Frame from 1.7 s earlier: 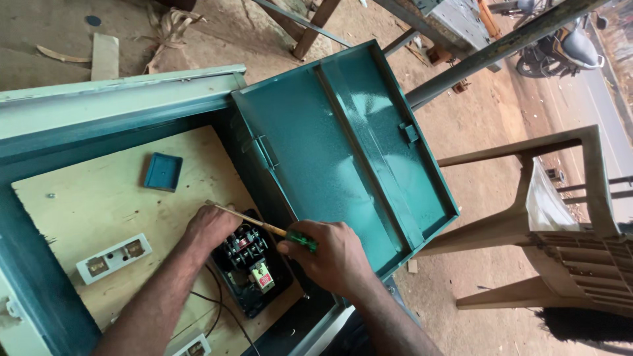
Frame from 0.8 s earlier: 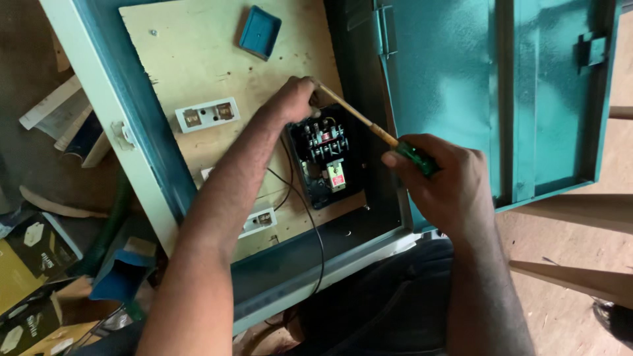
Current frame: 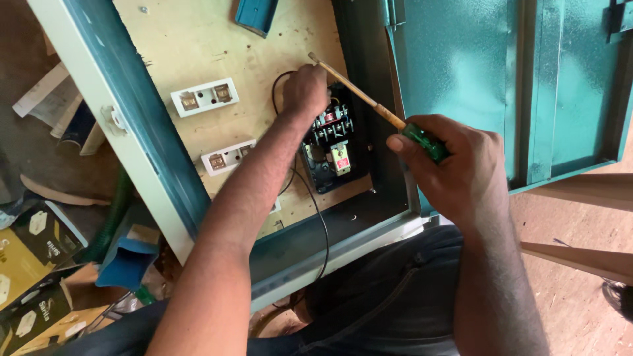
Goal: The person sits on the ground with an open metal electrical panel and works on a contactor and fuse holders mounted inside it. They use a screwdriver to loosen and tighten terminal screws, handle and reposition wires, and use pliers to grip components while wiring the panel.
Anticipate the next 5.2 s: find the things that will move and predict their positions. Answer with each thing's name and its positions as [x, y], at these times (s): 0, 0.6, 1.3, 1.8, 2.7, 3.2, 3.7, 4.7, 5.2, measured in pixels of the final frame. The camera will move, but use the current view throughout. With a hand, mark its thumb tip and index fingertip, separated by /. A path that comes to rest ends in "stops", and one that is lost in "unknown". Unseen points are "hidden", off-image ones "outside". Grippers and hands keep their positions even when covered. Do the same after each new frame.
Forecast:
green-handled screwdriver: [382, 111] [382, 110] [383, 111] [385, 113] [479, 113] [540, 112] [618, 110] outside [613, 91]
short black wire: [274, 99] [284, 127] [292, 143] [290, 143] [278, 113] stops
left hand: [323, 88]/[320, 74] [314, 88]/[316, 82] [314, 84]/[328, 71] [308, 87]/[319, 74] [306, 156]/[310, 150] [319, 217]/[312, 206] [334, 191]/[311, 202] unknown
right hand: [393, 140]/[409, 125] [392, 138]/[409, 124] [392, 140]/[410, 128] [395, 141]/[412, 128] [492, 138]/[491, 127] [508, 152]/[490, 164] [593, 131]/[577, 117] [576, 149]/[578, 139] [564, 141]/[566, 115]

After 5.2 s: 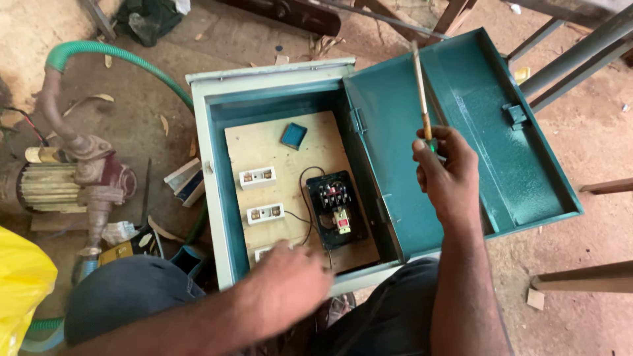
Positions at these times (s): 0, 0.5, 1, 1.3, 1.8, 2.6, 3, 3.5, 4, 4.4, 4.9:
green-handled screwdriver: [425, 117] [389, 151] [419, 112] [371, 143] [387, 174] [460, 146] [460, 142] [458, 144] [457, 144] [458, 143] [450, 132]
left hand: [299, 297]/[304, 282] [281, 294]/[286, 287] [272, 277]/[273, 278] [274, 261]/[284, 251] [361, 289]/[354, 205] [281, 221]/[282, 223] [300, 253]/[307, 245] [302, 244]/[304, 238] [289, 255]/[292, 243] [303, 246]/[305, 244] [287, 225]/[289, 225]
right hand: [416, 143]/[419, 135] [393, 170]/[404, 152] [407, 143]/[419, 126] [383, 161]/[390, 141] [371, 171]/[361, 156] [461, 148]/[455, 120] [457, 140]/[443, 118] [449, 132]/[431, 114] [444, 135]/[429, 117] [445, 132]/[430, 113] [454, 131]/[419, 122]

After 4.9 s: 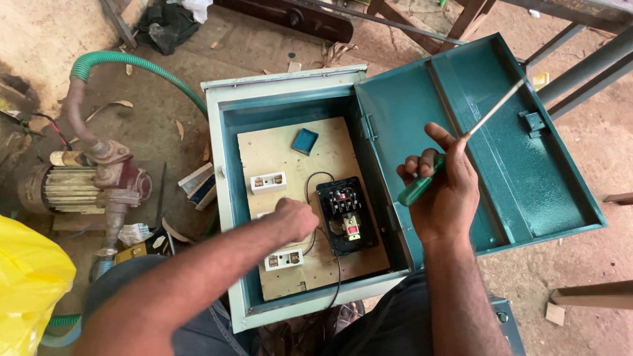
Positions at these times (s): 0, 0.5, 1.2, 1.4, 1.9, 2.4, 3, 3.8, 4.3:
green-handled screwdriver: [463, 140] [399, 163] [352, 217] [340, 227] [339, 202] [331, 195] [339, 226] [331, 216] [330, 215]
long black wire: [339, 267] [339, 267] [339, 267] [338, 269] [340, 288] [344, 257] [360, 274] [351, 264] [350, 263]
left hand: [297, 230]/[299, 230] [279, 209]/[283, 208] [266, 195]/[270, 192] [260, 195]/[266, 194] [293, 208]/[296, 198] [307, 227]/[299, 210] [319, 224]/[328, 199] [305, 224]/[306, 211] [302, 227]/[305, 221]
right hand: [466, 140]/[431, 130] [375, 172]/[376, 173] [344, 238]/[346, 240] [335, 241]/[338, 244] [334, 213]/[332, 218] [325, 215]/[326, 217] [353, 248]/[350, 241] [344, 233]/[342, 234] [339, 227]/[340, 228]

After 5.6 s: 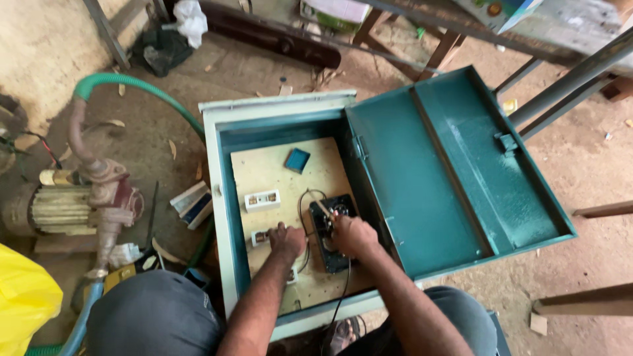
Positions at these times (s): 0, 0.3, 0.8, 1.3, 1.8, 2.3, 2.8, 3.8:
green-handled screwdriver: [329, 216] [334, 203] [317, 172] [327, 186] [326, 190] [321, 191] [317, 191] [326, 186]
long black wire: [348, 272] [357, 263] [330, 258] [323, 265] [325, 263] [321, 258] [316, 253] [324, 260]
left hand: [307, 239]/[300, 236] [302, 232]/[299, 229] [314, 216]/[310, 213] [299, 218]/[297, 204] [297, 223]/[295, 206] [293, 238]/[293, 233] [298, 217]/[299, 200] [314, 197]/[320, 197]
right hand: [332, 234]/[339, 229] [332, 213]/[340, 213] [311, 183]/[322, 184] [326, 197]/[326, 194] [327, 201]/[328, 196] [322, 198]/[322, 196] [320, 199]/[319, 194] [323, 200]/[329, 193]

